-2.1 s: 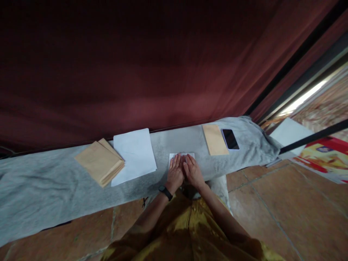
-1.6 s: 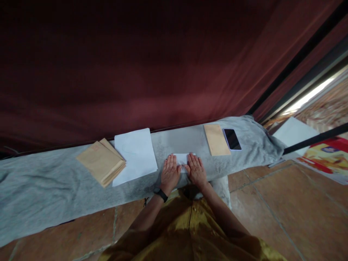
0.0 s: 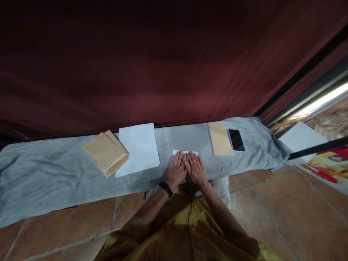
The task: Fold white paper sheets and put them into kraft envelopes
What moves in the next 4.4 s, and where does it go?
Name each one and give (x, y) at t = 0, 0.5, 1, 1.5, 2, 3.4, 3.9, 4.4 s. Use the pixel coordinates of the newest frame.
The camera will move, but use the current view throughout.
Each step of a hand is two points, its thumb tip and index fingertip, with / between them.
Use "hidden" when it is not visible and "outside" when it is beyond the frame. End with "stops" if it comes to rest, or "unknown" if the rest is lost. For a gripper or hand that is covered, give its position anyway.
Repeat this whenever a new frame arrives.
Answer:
left hand: (185, 165)/(185, 155) (189, 173)/(190, 162) (188, 173)/(190, 161) (185, 171)/(183, 158) (192, 165)/(188, 154) (185, 164)/(182, 153) stops
right hand: (187, 165)/(187, 155) (192, 166)/(193, 155) (195, 165)/(197, 155) (189, 171)/(191, 159) (191, 171)/(193, 160) unknown

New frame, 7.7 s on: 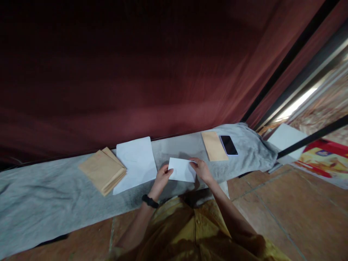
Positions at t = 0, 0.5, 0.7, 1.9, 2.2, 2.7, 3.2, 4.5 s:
left hand: (174, 167)/(174, 168) (172, 171)/(171, 165) (172, 172)/(172, 166) (186, 177)/(182, 165) (184, 177)/(182, 165) (181, 177)/(181, 165) (180, 176)/(178, 165) (184, 176)/(186, 165)
right hand: (192, 162)/(188, 160) (182, 172)/(181, 164) (181, 175)/(181, 166) (195, 173)/(194, 163) (185, 175)/(185, 165) (182, 177)/(183, 166) (183, 177)/(185, 166) (181, 173)/(181, 164)

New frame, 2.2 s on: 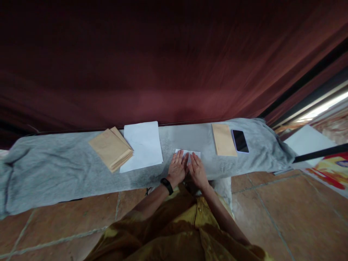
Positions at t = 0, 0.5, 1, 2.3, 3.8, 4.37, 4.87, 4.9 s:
left hand: (188, 166)/(187, 154) (186, 165)/(186, 154) (185, 165)/(184, 154) (188, 166)/(192, 155) (183, 163)/(182, 152) (175, 165)/(175, 155) unknown

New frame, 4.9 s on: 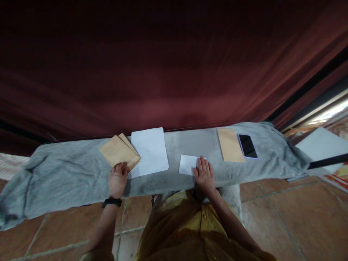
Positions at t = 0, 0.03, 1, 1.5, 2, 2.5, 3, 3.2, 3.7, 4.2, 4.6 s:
folded white paper: (191, 165) (191, 165) (191, 165) (191, 165) (191, 165) (191, 165) (191, 165) (191, 165) (196, 165) (203, 160) (200, 164)
kraft envelope: (118, 154) (118, 154) (171, 172) (177, 172) (178, 171) (183, 172) (185, 174) (184, 174) (167, 171) stops
right hand: (195, 169)/(199, 159) (194, 169)/(199, 159) (189, 179)/(184, 176) (199, 172)/(197, 172) (197, 171)/(192, 168) (198, 171)/(193, 171) unknown

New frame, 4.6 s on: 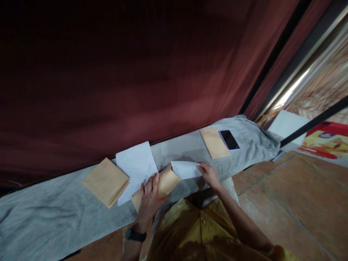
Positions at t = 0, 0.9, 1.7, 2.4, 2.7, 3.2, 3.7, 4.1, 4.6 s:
kraft envelope: (157, 187) (170, 185) (174, 173) (180, 160) (181, 159) (179, 162) stops
left hand: (164, 194)/(158, 175) (175, 195)/(173, 173) (177, 189)/(171, 170) (187, 177)/(183, 171) (180, 175)/(176, 165) (175, 175)/(175, 165) (186, 152)/(183, 144) (188, 159)/(187, 151) (189, 182)/(189, 170)
right hand: (198, 167)/(197, 171) (187, 176)/(185, 181) (192, 169)/(193, 173) (195, 170)/(195, 173) (193, 173)/(195, 177) (191, 177)/(186, 171) (190, 177)/(186, 172) (190, 177)/(186, 173) (191, 178)/(188, 174)

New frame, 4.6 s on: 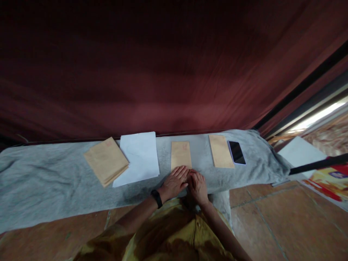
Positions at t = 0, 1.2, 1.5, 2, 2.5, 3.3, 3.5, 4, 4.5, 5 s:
left hand: (187, 183)/(190, 171) (180, 181)/(184, 180) (180, 180)/(184, 180) (181, 180)/(184, 178) (185, 168)/(187, 162) (189, 166)/(191, 159) (186, 174)/(189, 169) (177, 180)/(182, 172) (186, 194)/(186, 178) (184, 195)/(182, 179)
right hand: (190, 180)/(187, 175) (181, 154)/(180, 147) (184, 166)/(181, 158) (189, 182)/(184, 174) (189, 180)/(185, 176) (189, 179)/(187, 179) (189, 178)/(187, 177) (185, 187)/(181, 177) (188, 188)/(186, 177) (191, 189)/(189, 177)

